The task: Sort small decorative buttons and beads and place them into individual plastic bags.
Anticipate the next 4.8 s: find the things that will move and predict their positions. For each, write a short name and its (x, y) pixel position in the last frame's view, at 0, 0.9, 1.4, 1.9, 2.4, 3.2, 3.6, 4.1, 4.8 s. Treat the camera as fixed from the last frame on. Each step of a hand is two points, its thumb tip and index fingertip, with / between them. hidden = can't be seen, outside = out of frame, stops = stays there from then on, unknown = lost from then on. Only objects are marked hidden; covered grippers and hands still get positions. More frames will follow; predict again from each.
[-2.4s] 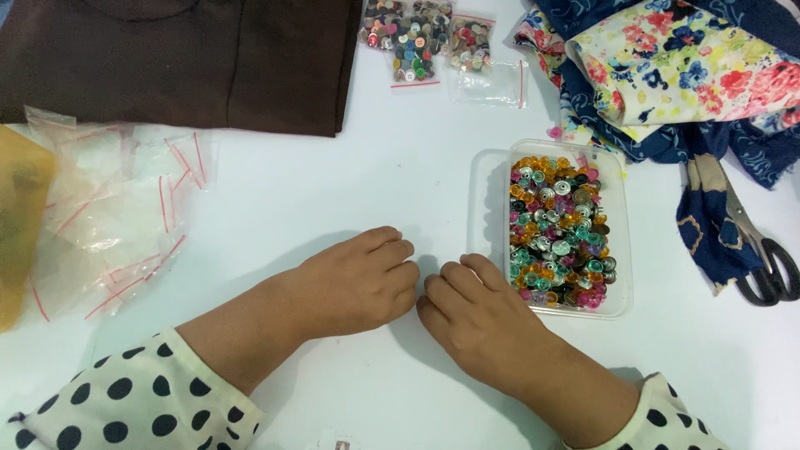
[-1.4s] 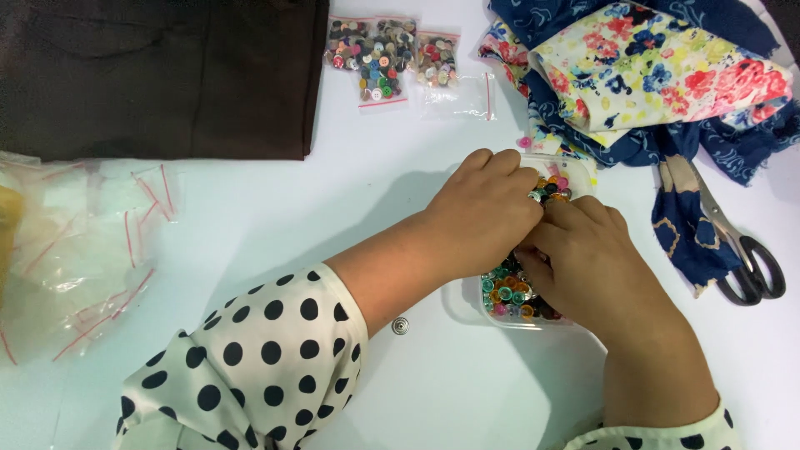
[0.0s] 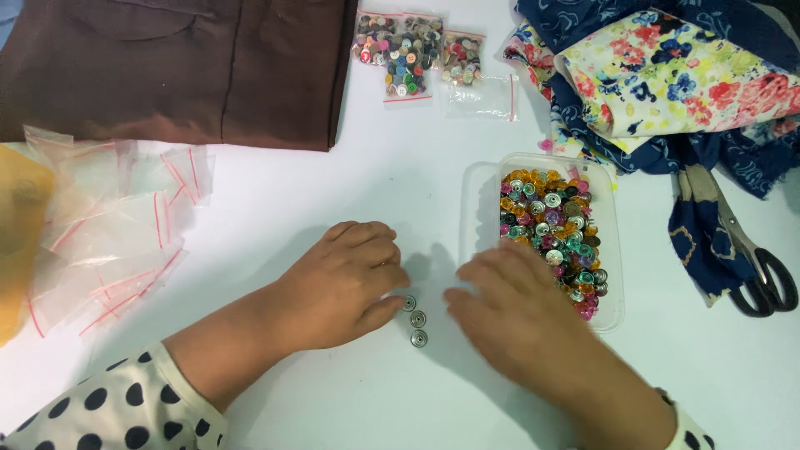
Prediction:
round silver button: (409, 304) hidden hidden hidden hidden (410, 277) stops
round silver button: hidden hidden hidden hidden hidden hidden (348, 250) (383, 264) hidden
left hand: (400, 299)/(399, 286) (545, 204)/(544, 221) (549, 202)/(544, 222) (541, 203)/(544, 220) (547, 205)/(546, 220) (448, 201)/(458, 221) (331, 246)/(340, 247) (378, 262)/(374, 264) (516, 187)/(513, 202)
right hand: (469, 305)/(451, 300) (559, 241)/(579, 238) (569, 235)/(586, 240) (580, 229)/(584, 236) (558, 241)/(579, 242) (521, 223)/(531, 222) (432, 256)/(438, 273) (449, 252)/(460, 254) (567, 206)/(562, 198)

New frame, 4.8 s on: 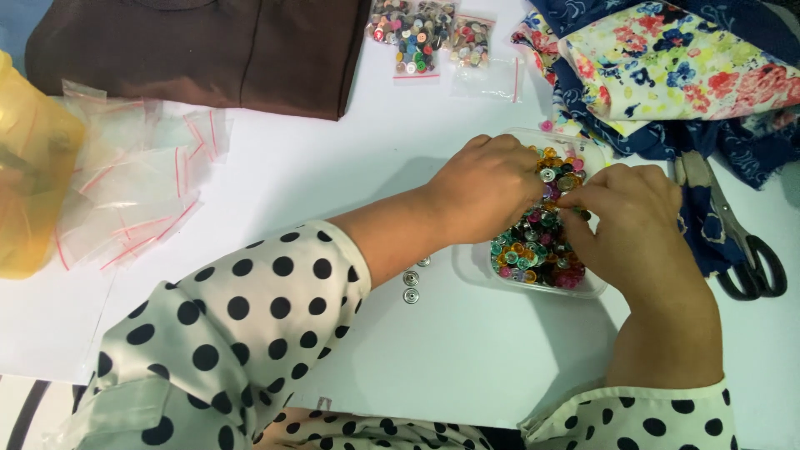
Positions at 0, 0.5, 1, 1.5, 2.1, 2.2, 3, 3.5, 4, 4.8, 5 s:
round silver button: (424, 261) (424, 261) (424, 261) (424, 261) (402, 269) (402, 266) (419, 262) stops
round silver button: hidden hidden hidden (371, 248) hidden hidden hidden hidden hidden (389, 281) (389, 281)
left hand: (518, 193)/(515, 207) (536, 198)/(545, 204) (534, 193)/(540, 199) (362, 248)/(363, 251) (385, 318)/(393, 251) (391, 320)/(393, 248) (463, 228)/(468, 215) (536, 164)/(550, 162) (541, 160)/(556, 169) (381, 262)/(372, 279) (383, 267)/(374, 280)
right hand: (568, 214)/(564, 206) (558, 216)/(561, 209) (570, 196)/(573, 196) (450, 277)/(438, 279) (405, 325)/(415, 264) (400, 319)/(413, 257) (578, 171)/(578, 164) (582, 175)/(579, 157) (574, 177)/(572, 170) (429, 271)/(423, 276) (431, 272)/(422, 274)

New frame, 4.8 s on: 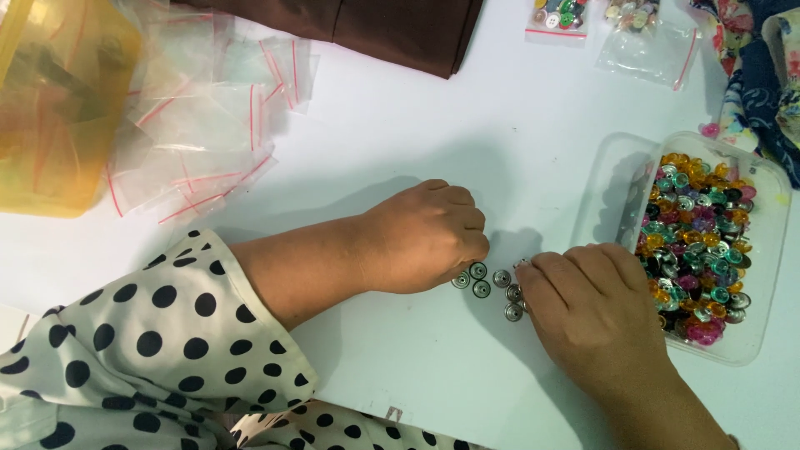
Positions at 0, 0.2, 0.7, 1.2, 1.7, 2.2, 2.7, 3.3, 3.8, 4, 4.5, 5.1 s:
round silver button: (512, 311) (512, 311) (512, 311) (520, 306) (510, 302) (501, 300) stops
round silver button: (514, 292) (514, 292) (514, 292) (514, 292) (514, 292) (514, 292) (514, 292) (514, 292) (514, 292) (496, 275) (506, 288) (506, 290)
round silver button: (478, 270) (478, 270) (482, 251) hidden hidden hidden hidden hidden hidden hidden hidden hidden
round silver button: (516, 277) (516, 277) (516, 277) (536, 301) (535, 310) stops
round silver button: (521, 266) (519, 262) (523, 251) (521, 260) (519, 268) (526, 286) (521, 285) hidden hidden hidden hidden hidden
left hand: (464, 239)/(451, 256) (466, 245)/(451, 258) (466, 245)/(468, 240) (502, 330)/(525, 315) (491, 299)/(498, 291) (493, 312)/(493, 270) (481, 297)/(476, 275) (456, 316)/(484, 262) (458, 308)/(470, 269) (459, 312)/(484, 263) (465, 313)/(479, 271) (461, 308)/(478, 267)

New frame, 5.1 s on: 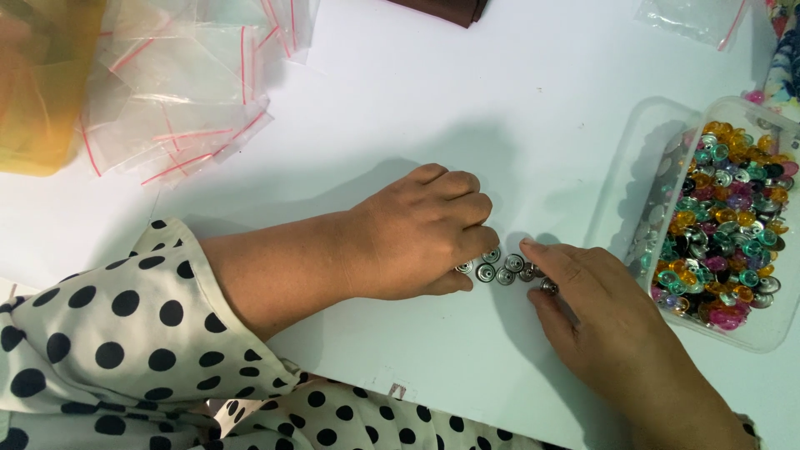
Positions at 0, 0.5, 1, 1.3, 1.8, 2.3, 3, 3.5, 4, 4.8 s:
small clear zip bag with red strip: hidden hidden hidden hidden hidden (269, 155) (463, 191) (539, 214) (557, 239) (555, 244)
round silver button: hidden hidden (457, 246) hidden hidden hidden (451, 268) stops
left hand: (460, 284)/(481, 240) (454, 274)/(469, 237) (456, 275)/(464, 237) (446, 269)/(460, 263) (273, 314)/(260, 256) (266, 262)/(248, 211) (409, 198)/(444, 196) (518, 224)/(508, 238) (535, 240)/(502, 237) (541, 249)/(504, 242)
right hand: (538, 293)/(528, 244) (531, 294)/(529, 247) (520, 294)/(525, 244) (509, 293)/(523, 265) (357, 274)/(348, 258) (299, 138)/(287, 138) (484, 261)/(481, 253) (600, 277)/(593, 252) (602, 270)/(581, 266) (560, 247)/(551, 240)

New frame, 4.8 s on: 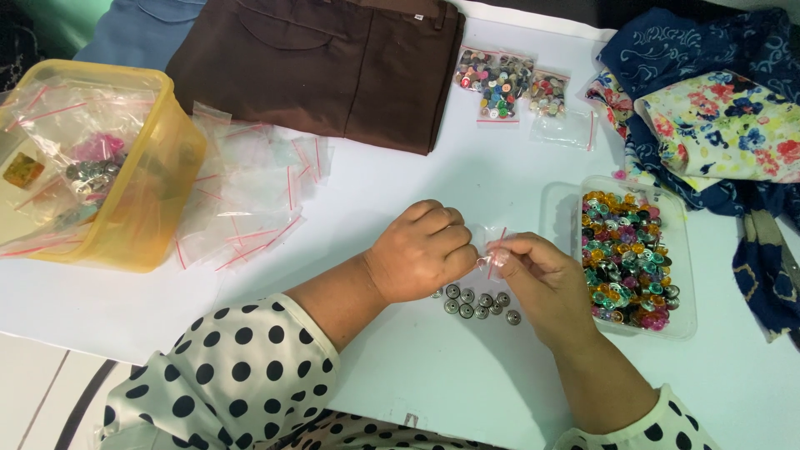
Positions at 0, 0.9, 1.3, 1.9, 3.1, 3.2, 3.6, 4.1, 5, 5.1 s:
small clear zip bag with red strip: (492, 251) (483, 223) (492, 261) (492, 264) (472, 242) (471, 240) (473, 248) (470, 252) (452, 225) (454, 227)
round silver button: (512, 318) (512, 318) (512, 318) (512, 318) (512, 318) (512, 318) (512, 318) (512, 318) (488, 303) (487, 302)
round silver button: (502, 299) (502, 299) hidden hidden (488, 299) (484, 296) (482, 271) (438, 250) hidden hidden
left hand: (481, 251)/(460, 254) (452, 202)/(457, 172) (486, 282)/(512, 229) (488, 275)/(505, 234) (482, 262)/(484, 210) (482, 264)/(483, 212) (478, 271)/(485, 215) (483, 280)/(487, 223) (471, 253)/(466, 198) (471, 255)/(468, 200)
right hand: (497, 255)/(492, 253) (504, 250)/(509, 241) (496, 257)/(494, 250) (487, 260)/(491, 255) (498, 304)/(483, 294) (494, 301)/(480, 292) (507, 272)/(489, 266) (506, 264)/(507, 264) (496, 306)/(486, 308) (498, 302)/(485, 304)

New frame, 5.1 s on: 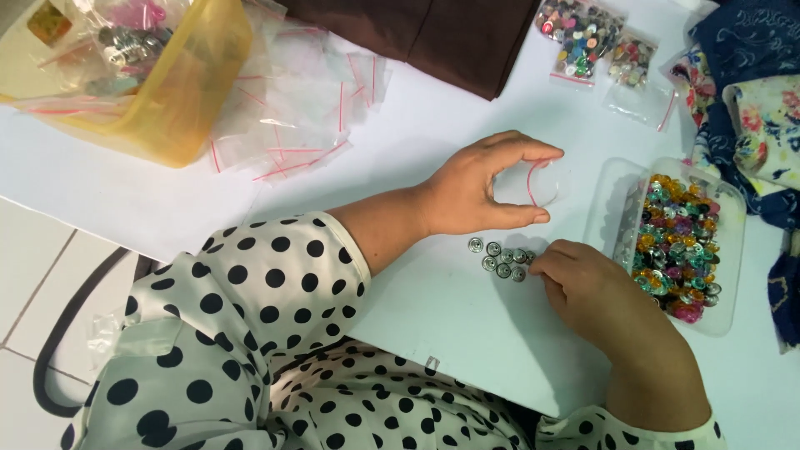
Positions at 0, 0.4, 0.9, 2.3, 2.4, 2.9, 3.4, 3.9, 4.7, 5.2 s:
small clear zip bag with red strip: (531, 183) (530, 203) (527, 195) (532, 229) (533, 226) (524, 185) (521, 192) (530, 216) (523, 197) (508, 156)
round silver button: (519, 256) (519, 256) (519, 256) hidden hidden (516, 249) (525, 250) (536, 251) (589, 222) hidden
round silver button: (529, 257) (529, 257) (529, 257) (566, 240) (523, 231) hidden hidden hidden hidden hidden
round silver button: (532, 270) (595, 224) hidden hidden hidden hidden hidden hidden hidden hidden
left hand: (543, 218)/(558, 155) (537, 235)/(561, 174) (538, 232)/(558, 169) (535, 262)/(566, 205) (538, 259)/(566, 201) (537, 217)/(553, 157) (532, 226)/(552, 167) (532, 249)/(561, 195) (529, 229)/(553, 186) (523, 181)/(536, 144)
right hand: (546, 273)/(531, 272) (606, 228)/(591, 237) (567, 242)/(563, 235) (569, 239)/(579, 229) (573, 237)/(582, 224) (522, 253)/(513, 235) (529, 247)/(520, 248) (581, 222)/(576, 217) (602, 217)/(592, 232) (518, 247)/(509, 245)

